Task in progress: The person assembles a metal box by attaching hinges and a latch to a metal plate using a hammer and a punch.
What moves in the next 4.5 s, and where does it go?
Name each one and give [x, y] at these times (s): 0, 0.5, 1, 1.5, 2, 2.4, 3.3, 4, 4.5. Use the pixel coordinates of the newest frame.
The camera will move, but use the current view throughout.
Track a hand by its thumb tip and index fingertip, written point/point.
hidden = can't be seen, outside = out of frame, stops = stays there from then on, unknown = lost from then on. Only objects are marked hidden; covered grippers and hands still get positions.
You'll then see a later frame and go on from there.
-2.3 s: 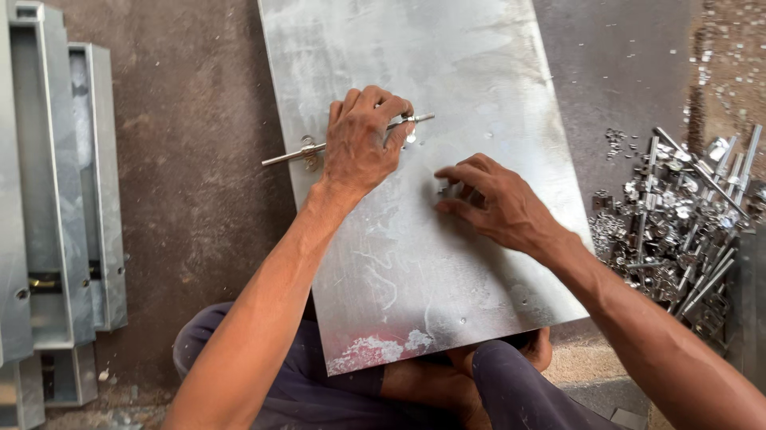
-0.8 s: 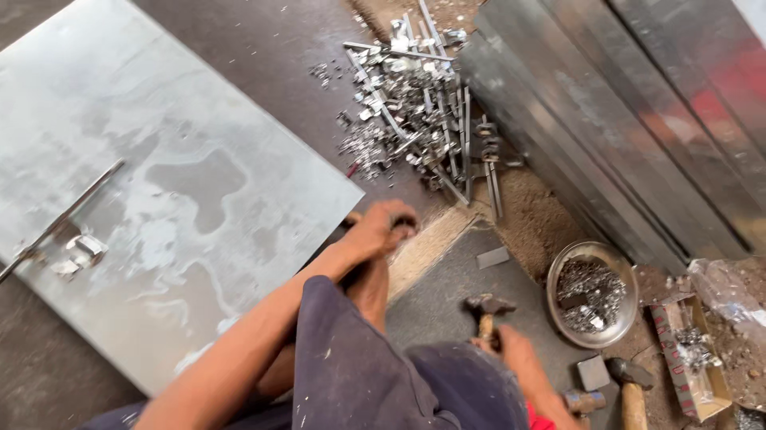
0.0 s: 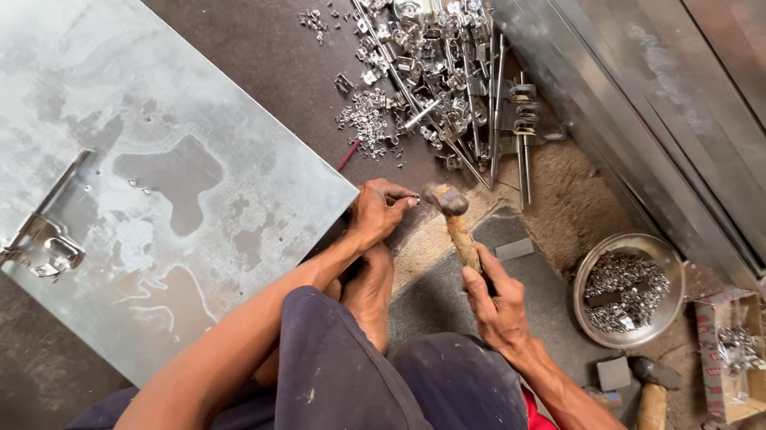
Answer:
steel sliding latch bolt: [41, 215] [41, 215] [41, 215] [41, 215] [41, 215] [41, 215] [41, 215] [2, 212] [30, 203]
small steel latch bracket: [413, 201] [405, 195] [411, 203] [398, 203] [404, 208] [400, 200] [117, 238] [22, 151] [45, 159]
ball-peen hammer: [462, 239] [464, 246] [479, 277] [461, 246] [457, 241] [458, 270] hidden [348, 233] [348, 233]
left hand: [411, 201]/[410, 195] [403, 196]/[400, 193] [406, 201]/[406, 190] [406, 209]/[403, 198] [409, 212]/[404, 203] [407, 209]/[399, 191] [44, 215]/[19, 187] [19, 164]/[16, 160] [43, 168]/[37, 161]
right hand: [463, 272]/[467, 242] [473, 282]/[473, 254] [487, 306]/[489, 281] [465, 276]/[469, 251] [463, 270]/[465, 242] [465, 294]/[470, 265] [132, 239]/[115, 220] [27, 152]/[21, 150] [79, 155]/[89, 149]

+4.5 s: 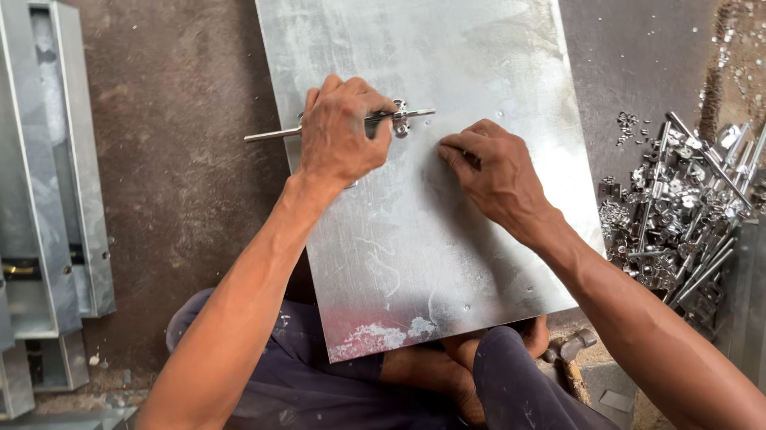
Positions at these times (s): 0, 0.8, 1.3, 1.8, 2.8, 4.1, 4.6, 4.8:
galvanized metal door panel: [425, 143] [425, 143] [425, 143] [425, 143] [425, 143] outside [412, 173] [397, 132]
steel sliding latch bolt: [339, 125] [341, 126] [343, 126] [337, 127] [333, 123] outside [469, 289] [445, 283]
left hand: [394, 124]/[392, 112] [398, 118]/[394, 111] [390, 123]/[395, 93] [394, 119]/[397, 109] [392, 115]/[397, 107] unknown
right hand: [447, 153]/[446, 146] [402, 97]/[401, 96] [408, 96]/[408, 81] [443, 146]/[454, 147] [403, 120]/[401, 127] outside [491, 188]/[465, 173] [480, 196]/[448, 184]

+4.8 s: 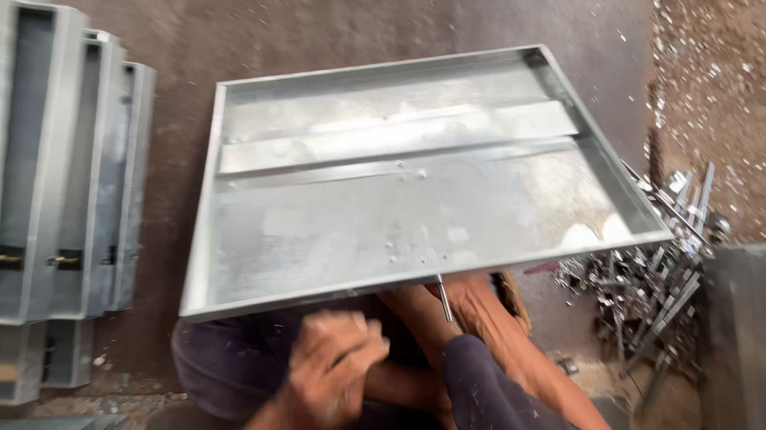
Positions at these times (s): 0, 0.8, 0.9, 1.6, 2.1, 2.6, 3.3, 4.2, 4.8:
galvanized metal door panel: [401, 173] [387, 174] [391, 170] [395, 72] outside outside outside [380, 126] [364, 126]
steel sliding latch bolt: [444, 299] [453, 295] [452, 293] [394, 140] [372, 50] [358, 61] [355, 61] [383, 247] [373, 258]
rectangular steel anvil block: hidden hidden hidden [425, 222] [425, 222] [425, 222] [425, 222] [428, 235] [504, 200]
left hand: [366, 338]/[384, 324] [370, 227]/[383, 219] [367, 219]/[382, 211] [331, 79]/[363, 65] [325, 23]/[361, 26] [315, 19]/[361, 23] [318, 27]/[370, 30] [341, 176]/[359, 174] [340, 178]/[350, 180]
right hand: [466, 214]/[440, 207] [470, 220]/[424, 218] [468, 218]/[424, 219] [417, 173]/[414, 162] [426, 161]/[431, 160] [396, 63]/[398, 51] [392, 59]/[394, 46] [416, 175]/[407, 184] [470, 230]/[456, 214]

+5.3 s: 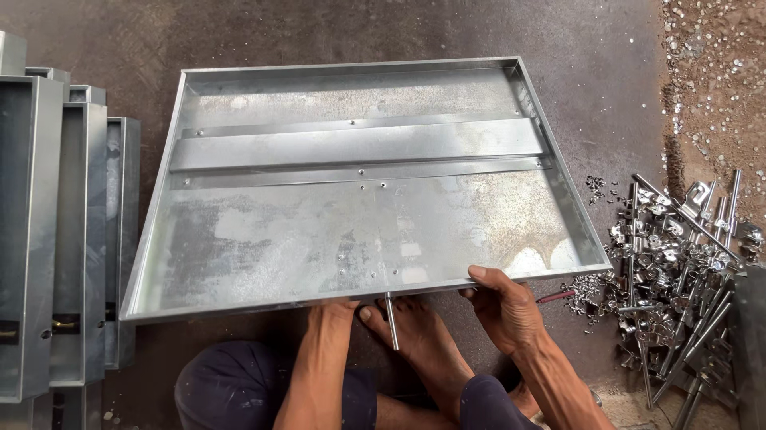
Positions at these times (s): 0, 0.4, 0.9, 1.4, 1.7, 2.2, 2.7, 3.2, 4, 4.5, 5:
galvanized metal door panel: [359, 182] [302, 177] outside [653, 37] [445, 139] [463, 117] [398, 193] [400, 186] stops
steel sliding latch bolt: [391, 322] [367, 330] [242, 200] [472, 127] [464, 194] [468, 120] [427, 276] [432, 259] [432, 261] stops
left hand: [344, 235]/[354, 233] [320, 207]/[332, 200] outside [534, 63]/[508, 78] [483, 141]/[475, 129] [477, 88]/[473, 77] [421, 244]/[410, 200] [409, 194]/[409, 185] [415, 198]/[418, 191] [415, 197]/[416, 192] [412, 204]/[414, 191]
right hand: [478, 276]/[474, 280] [461, 305]/[454, 300] [243, 222]/[290, 35] [465, 182]/[583, 122] [469, 225]/[527, 182] [551, 202]/[562, 151] [597, 318]/[585, 307] [607, 299]/[611, 300] [457, 204]/[454, 201] [441, 200]/[437, 200] [443, 208]/[441, 210]

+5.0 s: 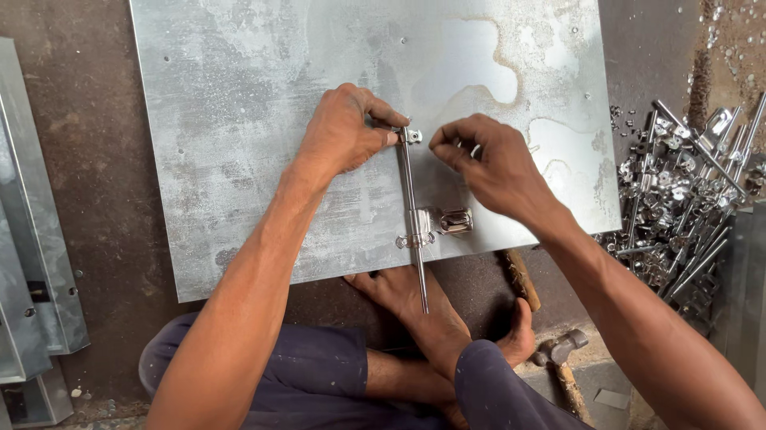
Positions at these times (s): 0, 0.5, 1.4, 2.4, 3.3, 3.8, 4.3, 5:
left hand: [399, 140]/[403, 122] [400, 137]/[407, 125] [397, 135]/[398, 120] [399, 133]/[409, 117] [406, 135]/[410, 119] [404, 136]/[409, 118] [397, 135]/[407, 122] [386, 277]/[382, 261]
right hand: [440, 155]/[437, 153] [427, 131]/[422, 131] [424, 135]/[424, 128] [434, 135]/[422, 130] [432, 135]/[429, 130] [429, 130]/[425, 125] [429, 132]/[433, 123] [432, 150]/[423, 103]

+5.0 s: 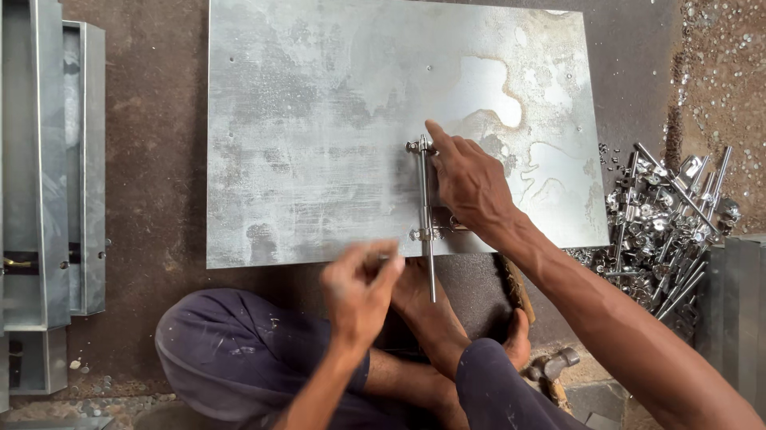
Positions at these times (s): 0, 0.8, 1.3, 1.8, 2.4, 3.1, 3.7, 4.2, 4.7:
galvanized metal door panel: [405, 131] outside [389, 158] [366, 154] [377, 141] [364, 93] [343, 130] [345, 116] [352, 124]
steel sliding latch bolt: [427, 219] hidden hidden [446, 265] [450, 259] [425, 199] [422, 278] [421, 273] [430, 275]
long-handled small-head hammer: [516, 287] [516, 287] [516, 287] [516, 287] [516, 287] [516, 287] [518, 269] [523, 327] [496, 244]
rectangular steel anvil block: hidden [404, 252] hidden hidden hidden [430, 187] hidden hidden hidden
left hand: [397, 262]/[394, 249] outside [554, 221]/[577, 216] [356, 254]/[372, 235] [353, 188]/[373, 174] [337, 127]/[362, 114] [344, 191]/[371, 177] [341, 184]/[370, 170] [346, 184]/[376, 168]
right hand: [438, 160]/[432, 122] [550, 59]/[548, 5] [481, 167]/[453, 163] [457, 192]/[413, 192] [472, 190]/[431, 190] [400, 188]/[430, 147] [516, 280]/[532, 268] [568, 368]/[566, 357] [523, 293]/[515, 289]

